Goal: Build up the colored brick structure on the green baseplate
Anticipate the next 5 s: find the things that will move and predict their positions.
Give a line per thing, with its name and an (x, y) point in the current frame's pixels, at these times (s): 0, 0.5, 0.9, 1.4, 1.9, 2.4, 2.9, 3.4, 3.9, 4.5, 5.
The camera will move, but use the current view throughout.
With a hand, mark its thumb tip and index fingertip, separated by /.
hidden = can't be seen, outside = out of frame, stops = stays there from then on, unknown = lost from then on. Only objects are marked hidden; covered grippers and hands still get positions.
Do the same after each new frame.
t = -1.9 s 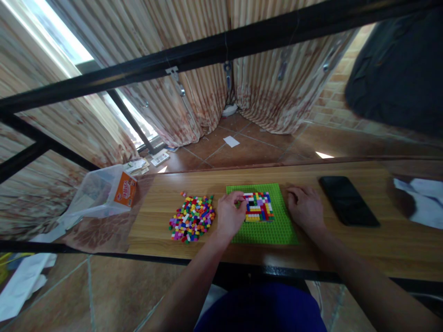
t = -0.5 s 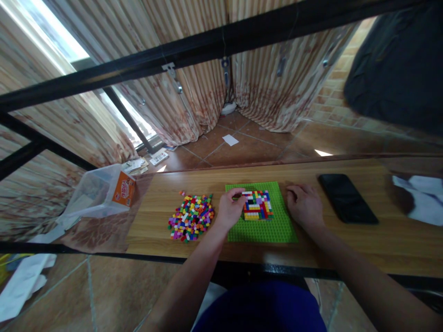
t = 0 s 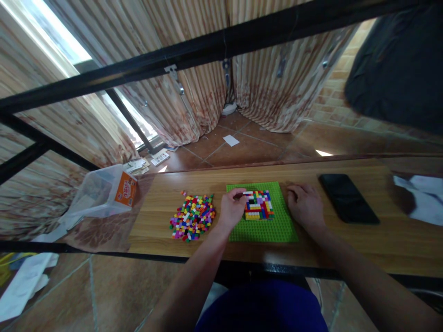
left hand: (245, 198)/(247, 192) (209, 196)/(212, 192) (210, 197)/(213, 198) (224, 198)/(229, 197) (239, 201)/(244, 198) (243, 199)/(247, 198) (244, 199)/(247, 199) (243, 201)/(243, 196) (242, 199)/(244, 193) (243, 199)/(248, 193) (234, 197)/(237, 191)

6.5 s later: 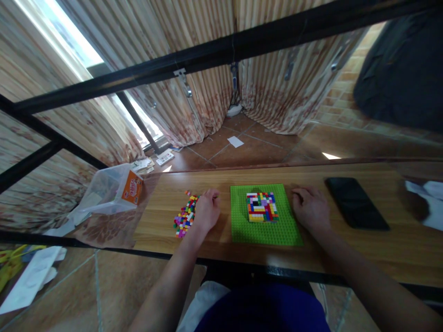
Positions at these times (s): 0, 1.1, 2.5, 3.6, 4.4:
left hand: (216, 200)/(222, 196) (257, 201)/(259, 201) (255, 204)/(247, 191) (219, 214)/(221, 205) (234, 206)/(238, 205)

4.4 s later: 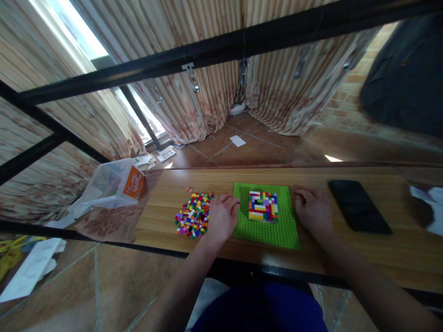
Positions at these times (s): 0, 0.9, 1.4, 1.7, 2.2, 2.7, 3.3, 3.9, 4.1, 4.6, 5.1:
left hand: (236, 205)/(240, 204) (253, 202)/(256, 198) (249, 201)/(248, 192) (251, 199)/(248, 191) (252, 197)/(252, 191) (258, 199)/(259, 192) (260, 204)/(257, 191) (238, 208)/(237, 197) (220, 210)/(217, 205) (214, 208)/(216, 205) (226, 205)/(229, 205)

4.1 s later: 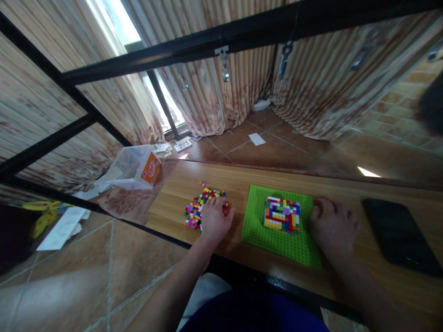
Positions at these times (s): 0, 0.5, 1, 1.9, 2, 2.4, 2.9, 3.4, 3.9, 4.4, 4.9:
small yellow brick: hidden hidden (240, 204) (260, 205) (261, 205) hidden hidden hidden hidden hidden hidden
left hand: (231, 208)/(229, 203) (225, 205)/(227, 202) (239, 206)/(242, 206) (261, 208)/(262, 209) (263, 207)/(263, 209) (261, 205)/(258, 208) (266, 206)/(264, 206) (270, 208)/(272, 206) (270, 206)/(272, 204) (271, 206)/(268, 200) (271, 205)/(269, 199)

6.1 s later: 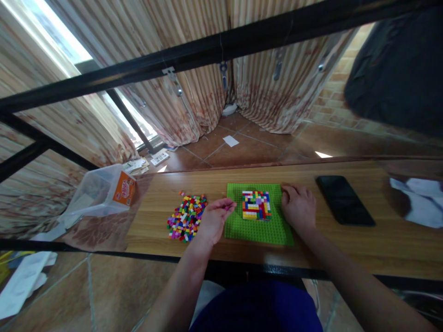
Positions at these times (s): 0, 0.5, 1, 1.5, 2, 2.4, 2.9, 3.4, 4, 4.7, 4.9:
small pink brick: (229, 207) (232, 204) (235, 202) (241, 198) hidden hidden hidden hidden hidden hidden hidden
left hand: (229, 212)/(231, 202) (235, 204)/(233, 200) (236, 204)/(238, 201) (238, 199)/(244, 197) (240, 199)/(245, 197) (245, 199)/(244, 192) (248, 199)/(247, 188) (245, 197)/(245, 186) (188, 246)/(190, 238) (198, 233)/(204, 229) (199, 229)/(202, 229)

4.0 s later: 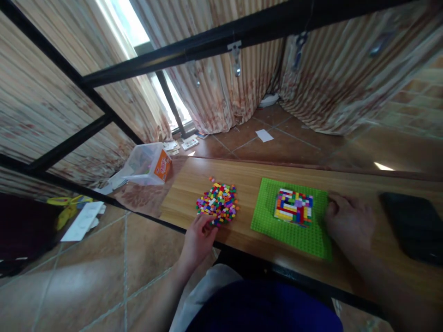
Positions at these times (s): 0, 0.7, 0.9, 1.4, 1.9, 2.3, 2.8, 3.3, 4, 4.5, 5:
left hand: (214, 228)/(217, 222) (225, 219)/(230, 217) (227, 216)/(229, 216) (269, 212)/(261, 212) (284, 202)/(288, 204) (285, 201)/(288, 203) (284, 197)/(284, 188) (289, 197)/(289, 187) (277, 195)/(279, 185) (234, 213)/(238, 211) (236, 217)/(237, 215)

